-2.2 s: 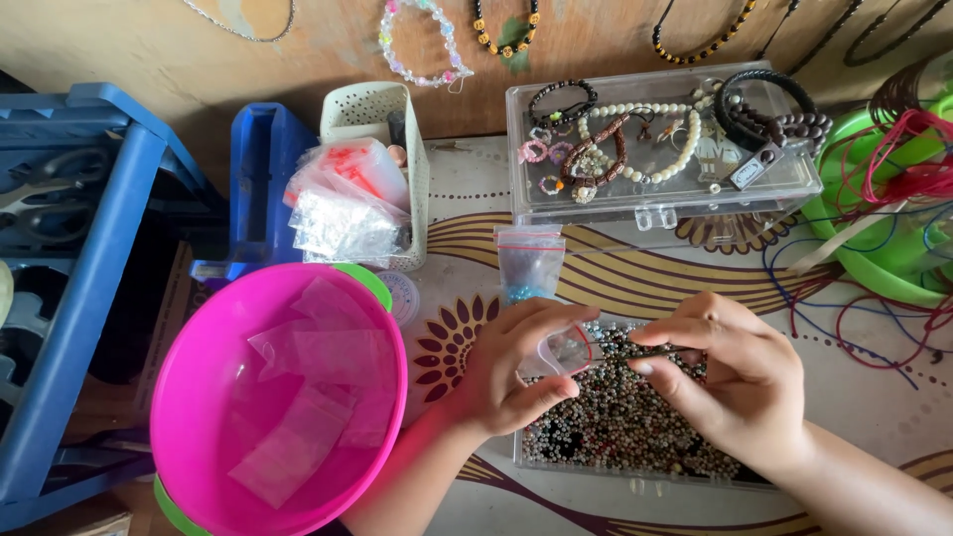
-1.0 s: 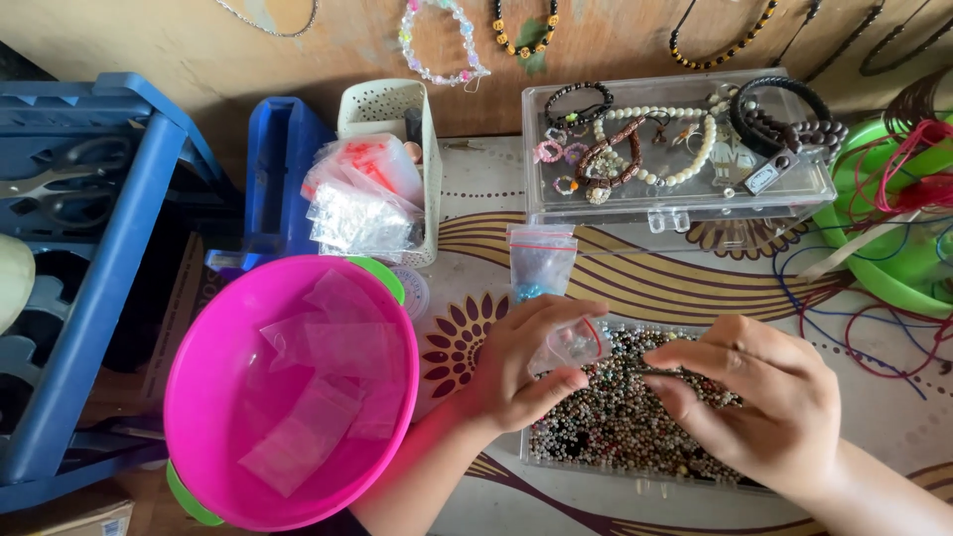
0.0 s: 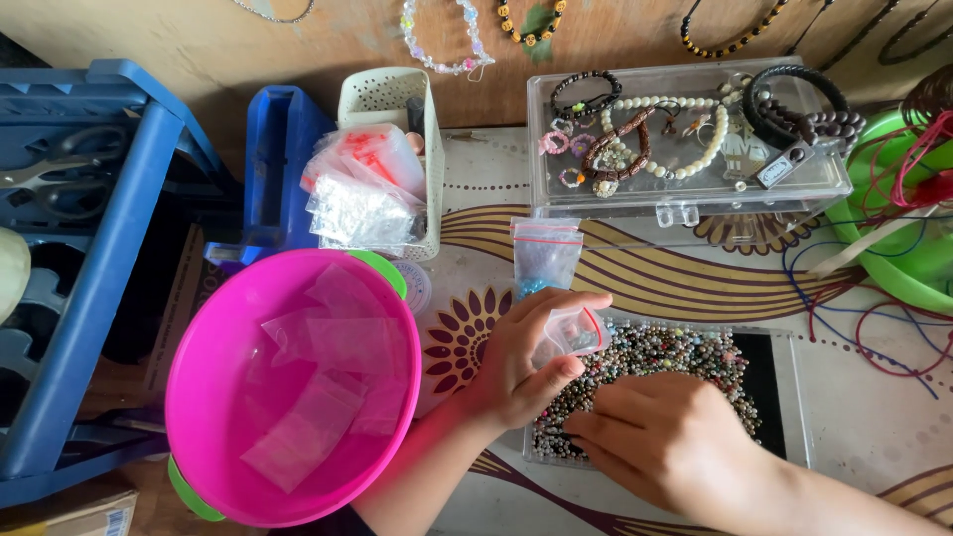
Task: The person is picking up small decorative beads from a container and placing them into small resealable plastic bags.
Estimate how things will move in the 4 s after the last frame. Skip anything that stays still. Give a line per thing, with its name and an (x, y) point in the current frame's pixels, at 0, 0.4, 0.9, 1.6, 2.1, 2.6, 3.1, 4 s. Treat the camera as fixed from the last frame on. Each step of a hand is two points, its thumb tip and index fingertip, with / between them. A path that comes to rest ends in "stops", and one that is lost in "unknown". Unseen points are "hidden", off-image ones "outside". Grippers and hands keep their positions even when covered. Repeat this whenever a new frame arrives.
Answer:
small clear zip bag with red seal and metallic beads: (573, 332) (584, 348) (569, 332) (580, 353) (565, 335) (569, 334) (578, 356) (569, 337)
left hand: (584, 364)/(603, 302) (601, 382)/(621, 318) (581, 359)/(603, 299) (591, 387)/(617, 322) (578, 362)/(598, 302) (581, 361)/(601, 303) (589, 388)/(616, 322) (583, 365)/(605, 305)
right hand: (585, 439)/(575, 424) (655, 378)/(663, 340) (582, 436)/(569, 421) (655, 383)/(662, 350) (569, 443)/(558, 431) (568, 442)/(560, 432) (646, 391)/(657, 354) (586, 435)/(574, 421)

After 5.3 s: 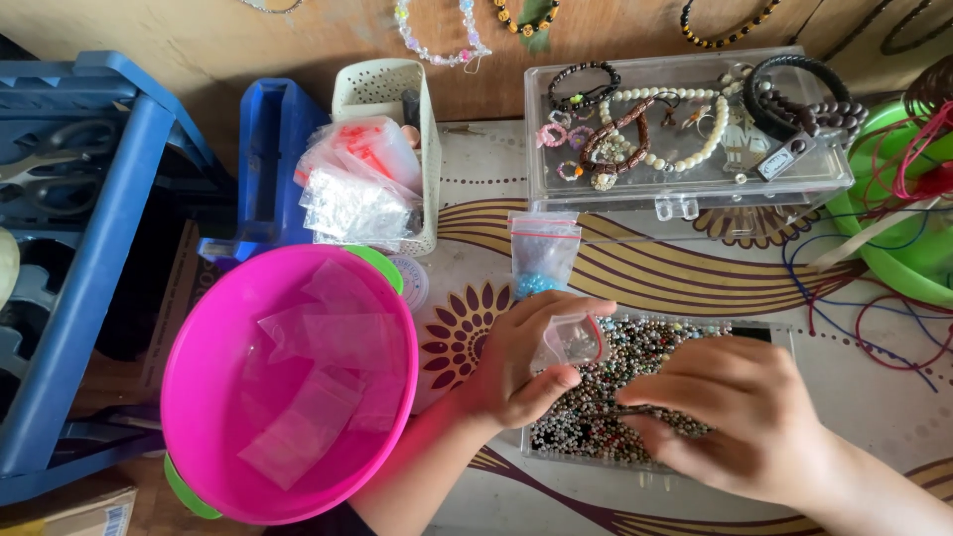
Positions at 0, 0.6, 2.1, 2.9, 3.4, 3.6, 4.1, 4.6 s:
small clear zip bag with red seal and metallic beads: (569, 341) (569, 334) (591, 365) (566, 335) (573, 349) (591, 370) (569, 333) (569, 335)
small dark metal tweezers: (619, 411) hidden (648, 373) (638, 397) (631, 413) (644, 361) hidden hidden
left hand: (577, 372)/(610, 309) (578, 364)/(606, 301) (594, 401)/(628, 335) (576, 363)/(604, 303) (580, 386)/(617, 318) (596, 410)/(629, 338) (579, 364)/(609, 303) (577, 364)/(611, 303)
right hand: (636, 421)/(631, 394) (605, 441)/(589, 430) (665, 382)/(667, 352) (604, 444)/(591, 432) (653, 414)/(640, 400) (669, 373)/(667, 346) (618, 437)/(607, 431) (617, 429)/(606, 420)

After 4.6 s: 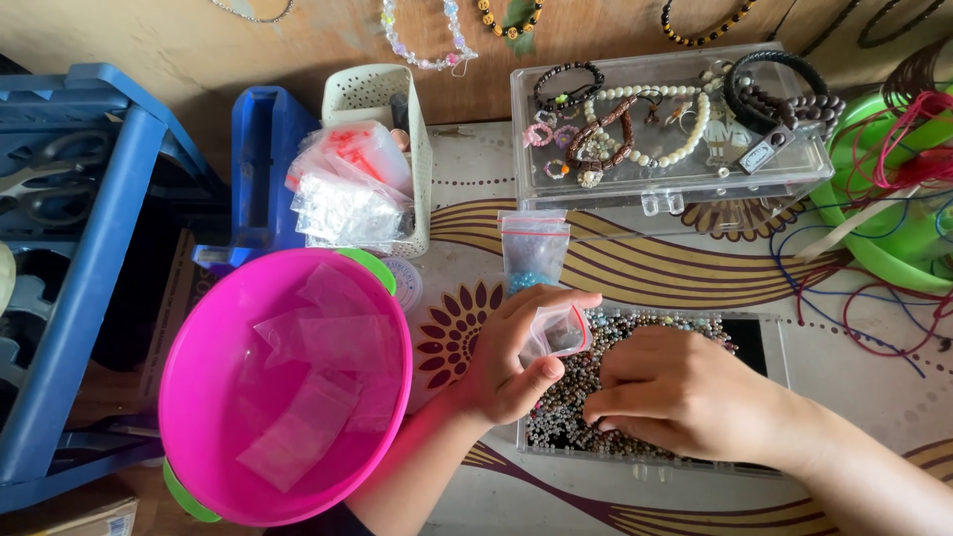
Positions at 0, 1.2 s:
right hand: (606, 424)/(595, 415) (595, 410)/(581, 392)

